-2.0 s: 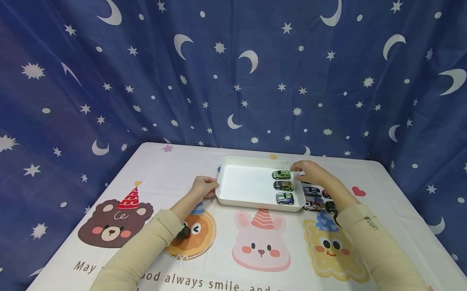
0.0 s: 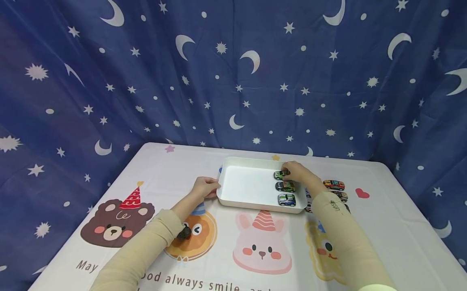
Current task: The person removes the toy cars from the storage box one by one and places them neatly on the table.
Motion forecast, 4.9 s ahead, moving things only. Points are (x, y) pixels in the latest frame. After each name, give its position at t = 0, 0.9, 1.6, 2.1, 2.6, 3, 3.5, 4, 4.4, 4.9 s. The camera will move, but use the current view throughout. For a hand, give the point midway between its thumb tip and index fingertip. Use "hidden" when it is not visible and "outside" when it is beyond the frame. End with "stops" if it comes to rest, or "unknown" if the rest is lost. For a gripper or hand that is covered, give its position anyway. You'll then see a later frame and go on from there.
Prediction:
green toy car: (282, 175) (283, 172) (285, 171) (289, 174) (296, 179) (304, 182) (315, 185) (329, 189) (339, 194) (352, 192)
right hand: (281, 176) (280, 172) (282, 171) (287, 176) (293, 180) (301, 184) (312, 186) (326, 189) (336, 194) (347, 193)

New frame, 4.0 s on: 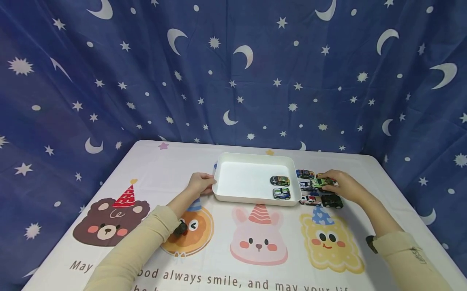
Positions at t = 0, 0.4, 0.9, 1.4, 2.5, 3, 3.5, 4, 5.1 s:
green toy car: (323, 183) (331, 186) (344, 184) (350, 182) stops
right hand: (319, 183) (329, 187) (339, 186) (345, 184) (348, 182) (348, 181) (351, 182) (356, 181) (330, 177)

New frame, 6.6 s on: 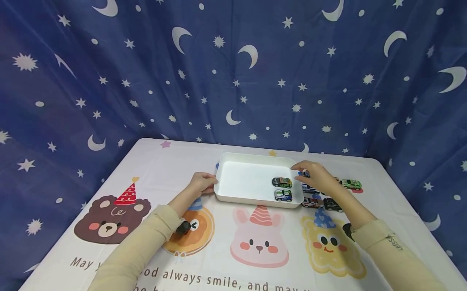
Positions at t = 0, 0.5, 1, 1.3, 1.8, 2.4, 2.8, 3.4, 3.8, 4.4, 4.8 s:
dark multicolored toy car: (282, 183) (282, 183) (282, 183) (281, 182) (281, 182) (282, 181) (282, 181) (282, 178) (284, 179) (293, 179) (304, 185)
right hand: (292, 174) (280, 175) (279, 178) (278, 181) (280, 183) (280, 183) (281, 182) (281, 181) (282, 181) (292, 181) (303, 186)

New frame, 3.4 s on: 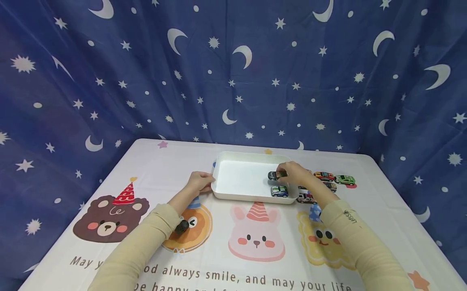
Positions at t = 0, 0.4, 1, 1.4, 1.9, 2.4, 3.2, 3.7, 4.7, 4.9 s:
dark multicolored toy car: (277, 175) (280, 176) (288, 176) (299, 181) (315, 188) (332, 193) (348, 192) (350, 188) (346, 189) (346, 189)
right hand: (277, 178) (278, 178) (287, 177) (297, 182) (313, 189) (330, 193) (346, 193) stops

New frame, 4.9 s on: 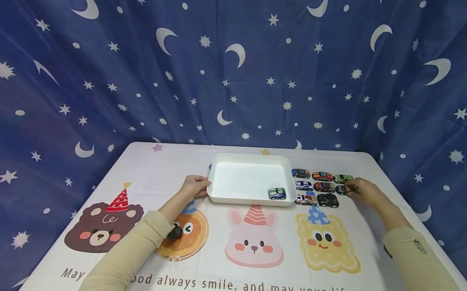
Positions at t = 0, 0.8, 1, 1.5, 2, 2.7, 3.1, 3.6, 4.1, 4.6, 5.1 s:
right hand: (346, 190) (348, 189) (347, 189) (342, 187) (336, 183) (323, 187) (312, 186) (298, 185) (284, 186) (277, 189) (278, 192)

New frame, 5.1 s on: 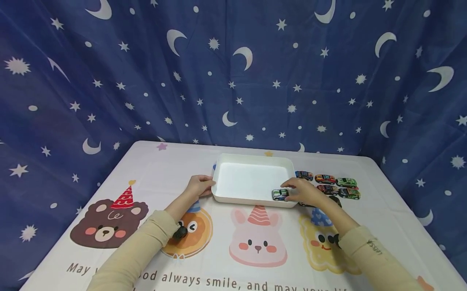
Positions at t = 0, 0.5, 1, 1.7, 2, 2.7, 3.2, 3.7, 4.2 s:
white, green and blue toy car: (280, 195) (280, 195) (280, 194) (280, 194) (281, 192) (284, 189) (290, 188) (302, 191) (321, 195)
right hand: (282, 193) (283, 194) (281, 195) (279, 194) (279, 193) (283, 189) (288, 188) (302, 192) (323, 194)

